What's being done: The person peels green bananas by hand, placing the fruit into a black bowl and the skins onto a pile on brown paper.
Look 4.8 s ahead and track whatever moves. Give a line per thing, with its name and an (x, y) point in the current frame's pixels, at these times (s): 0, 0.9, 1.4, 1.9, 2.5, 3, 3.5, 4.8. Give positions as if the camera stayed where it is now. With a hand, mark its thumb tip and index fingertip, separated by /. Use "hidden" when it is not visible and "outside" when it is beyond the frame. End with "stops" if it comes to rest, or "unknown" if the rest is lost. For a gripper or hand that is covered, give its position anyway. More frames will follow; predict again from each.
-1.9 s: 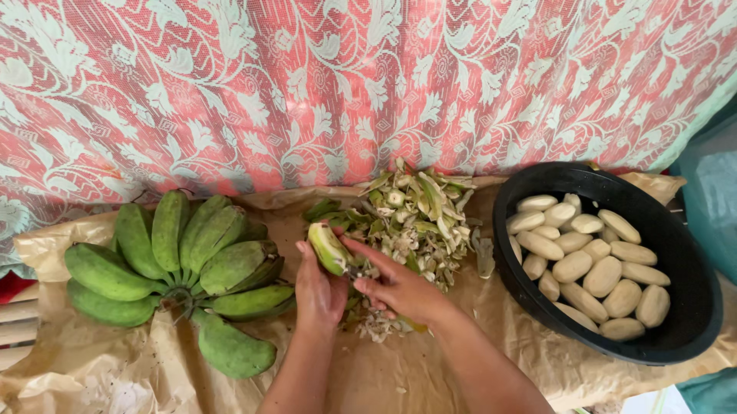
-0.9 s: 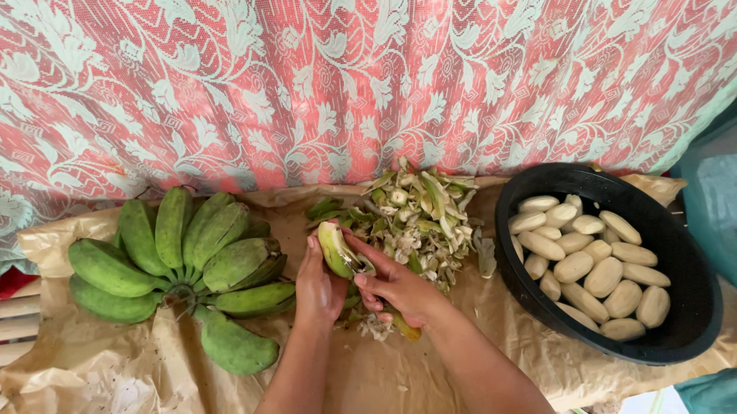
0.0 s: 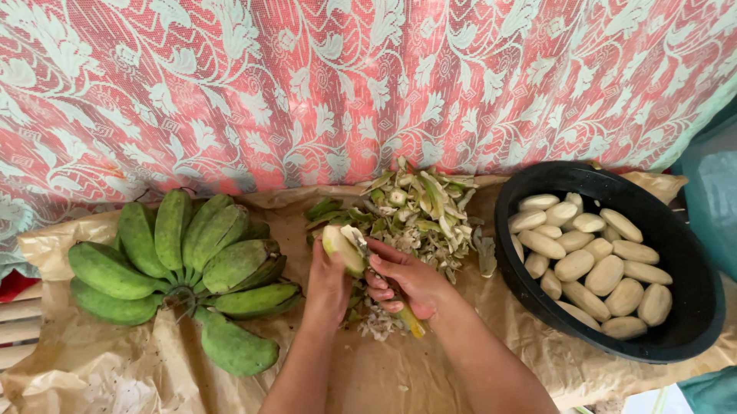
partly peeled green banana: (342, 250) (330, 247) (338, 249) (341, 251) (345, 249) (343, 251) (330, 246) (322, 245)
yellow-handled knife: (389, 285) (375, 274) (382, 290) (382, 292) (391, 287) (387, 294) (414, 260) (374, 294)
left hand: (343, 245)/(338, 224) (300, 242)/(328, 227) (316, 244)/(330, 228) (318, 245)/(337, 231) (321, 250)/(339, 227) (339, 251)/(332, 227) (302, 236)/(324, 214) (293, 247)/(306, 224)
right hand: (375, 259)/(362, 241) (352, 276)/(348, 238) (358, 275)/(354, 242) (358, 274)/(354, 237) (370, 262)/(358, 236) (365, 265)/(358, 239) (405, 227)/(399, 208) (354, 279)/(346, 241)

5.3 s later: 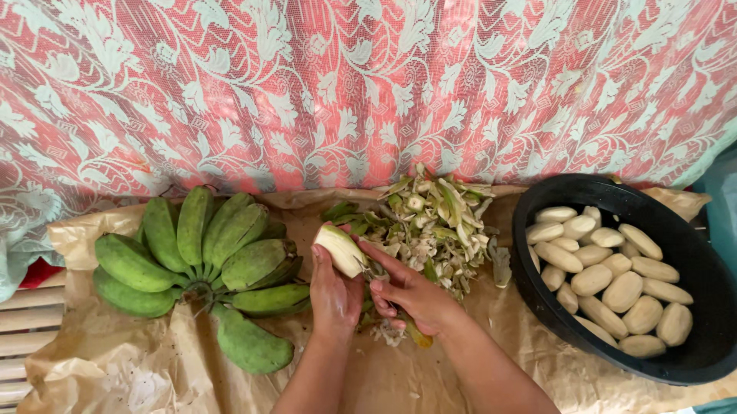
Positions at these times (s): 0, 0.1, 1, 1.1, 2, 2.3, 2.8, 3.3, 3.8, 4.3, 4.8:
partly peeled green banana: (341, 251) (341, 252) (358, 254) (358, 256) (364, 264) (357, 261) (365, 263) (366, 268) (352, 258) (335, 249) (342, 248)
yellow-handled knife: (395, 305) (395, 303) (400, 297) (400, 295) (413, 293) (409, 297) (414, 301) (422, 301) (416, 286) (380, 295) (392, 296)
left hand: (312, 246)/(329, 225) (314, 247)/(329, 226) (339, 247)/(354, 230) (338, 249)/(352, 231) (348, 248)/(367, 235) (335, 246)/(356, 232) (356, 252)/(364, 243) (361, 257)/(366, 248) (326, 247)/(348, 235) (310, 252)/(333, 234) (324, 247)/(331, 230)
right hand: (372, 286)/(362, 246) (373, 284)/(362, 246) (382, 268)/(373, 241) (386, 265)/(373, 243) (397, 266)/(382, 247) (393, 272)/(380, 245) (392, 276)/(381, 243) (401, 274)/(381, 254) (399, 259)/(386, 235) (360, 297)/(360, 250) (378, 274)/(368, 247)

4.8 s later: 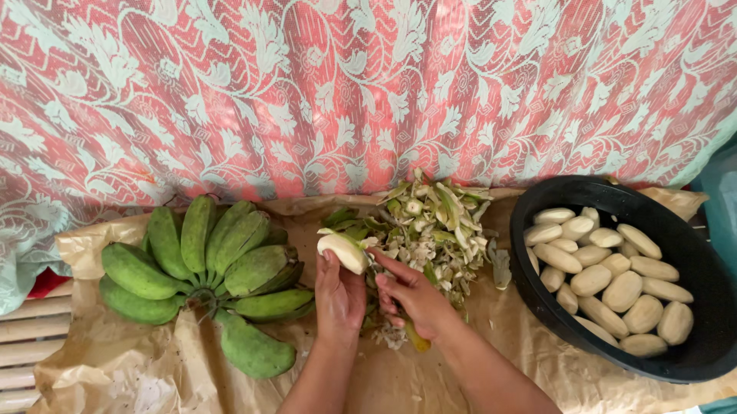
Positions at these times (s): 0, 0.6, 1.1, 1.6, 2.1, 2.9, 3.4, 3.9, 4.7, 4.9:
partly peeled green banana: (343, 253) (347, 252) (352, 256) (359, 261) (370, 261) (356, 256) (349, 251) (354, 252) (364, 259) (376, 259)
yellow-handled knife: (393, 299) (394, 303) (403, 304) (411, 302) (417, 302) (425, 292) (389, 278) (395, 279) (420, 302) (424, 301)
left hand: (326, 252)/(332, 235) (332, 252)/(337, 234) (346, 256)/(346, 232) (359, 259)/(352, 228) (376, 267)/(348, 225) (346, 258)/(337, 224) (334, 249)/(345, 230) (338, 250)/(350, 234) (355, 256)/(363, 232) (371, 263)/(365, 239)
right hand: (378, 278)/(369, 252) (374, 279)/(373, 246) (379, 290)/(375, 246) (391, 279)/(379, 252) (394, 274)/(387, 250) (408, 264)/(391, 242) (373, 286)/(372, 244) (382, 280)/(377, 250) (398, 277)/(384, 252) (397, 276)/(390, 245)

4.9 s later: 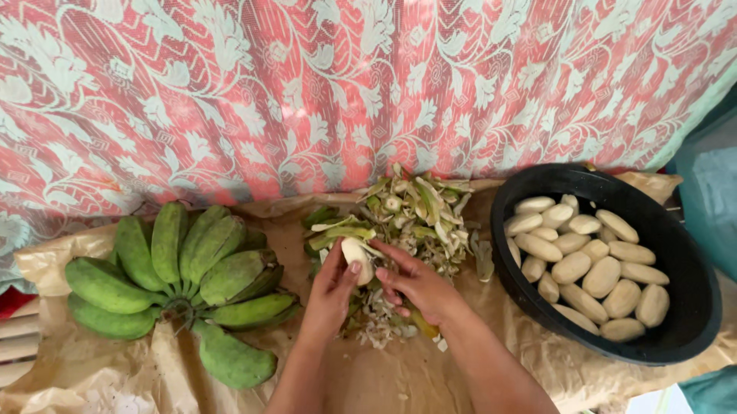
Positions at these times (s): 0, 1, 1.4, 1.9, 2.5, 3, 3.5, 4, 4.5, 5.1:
partly peeled green banana: (357, 261) (331, 254) (328, 253) (330, 252) (338, 253) (352, 258) stops
yellow-handled knife: (405, 301) (417, 288) (370, 290) (382, 291) (392, 298) (391, 300) (400, 298) (400, 301) (401, 309) (394, 301)
left hand: (352, 266)/(345, 242) (307, 254)/(329, 231) (309, 257)/(322, 233) (315, 254)/(321, 228) (326, 257)/(330, 227) (353, 266)/(343, 237) (363, 270)/(345, 231) (360, 275)/(355, 241) stops
right hand: (377, 278)/(369, 247) (393, 260)/(409, 217) (350, 301)/(349, 251) (362, 286)/(351, 252) (372, 277)/(357, 252) (369, 275)/(365, 245) (375, 274)/(368, 244) (375, 274)/(369, 244) (376, 284)/(372, 249) (373, 271)/(367, 243)

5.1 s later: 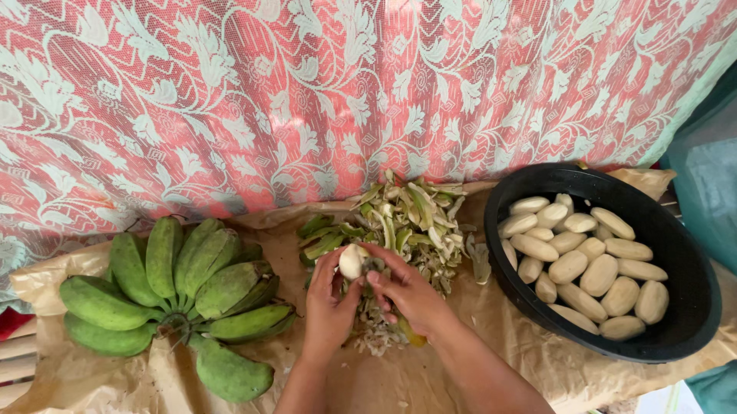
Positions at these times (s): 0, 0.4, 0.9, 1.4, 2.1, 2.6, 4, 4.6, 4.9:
partly peeled green banana: (352, 262) (355, 263) (340, 262) (331, 258) (339, 259) (342, 260) (320, 262) (331, 265) (348, 277)
yellow-handled knife: (391, 306) (395, 307) (413, 287) (370, 289) (391, 300) (395, 304) (362, 298) (368, 295) (378, 277)
left hand: (359, 280)/(349, 248) (361, 279)/(350, 248) (331, 273)/(330, 248) (316, 264)/(324, 248) (331, 265)/(332, 245) (338, 271)/(332, 241) (306, 271)/(306, 240) (318, 271)/(321, 237) (337, 277)/(349, 245)
right hand: (369, 276)/(363, 248) (373, 283)/(369, 251) (395, 253)/(380, 234) (354, 300)/(351, 250) (367, 291)/(358, 253) (373, 278)/(358, 255) (346, 311)/(342, 260) (357, 306)/(351, 255) (364, 290)/(367, 236)

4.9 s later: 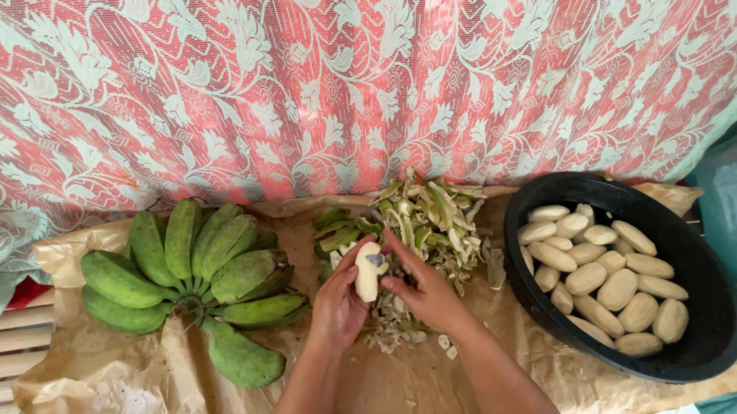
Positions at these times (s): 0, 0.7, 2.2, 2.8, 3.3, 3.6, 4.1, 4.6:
yellow-handled knife: (397, 274) (403, 279) (411, 274) (393, 299) (400, 290) (413, 260) (415, 269) (408, 281)
left hand: (356, 271)/(370, 240) (362, 275)/(370, 245) (358, 272)/(372, 250) (353, 260)/(379, 245) (357, 265)/(376, 250) (363, 265)/(384, 251) (352, 262)/(375, 247) (351, 262)/(371, 248)
right hand: (383, 285)/(388, 232) (389, 290)/(385, 248) (392, 287)/(387, 244) (380, 317)/(387, 244) (387, 302)/(387, 245) (399, 272)/(394, 240) (398, 280)/(396, 238) (393, 295)/(390, 240)

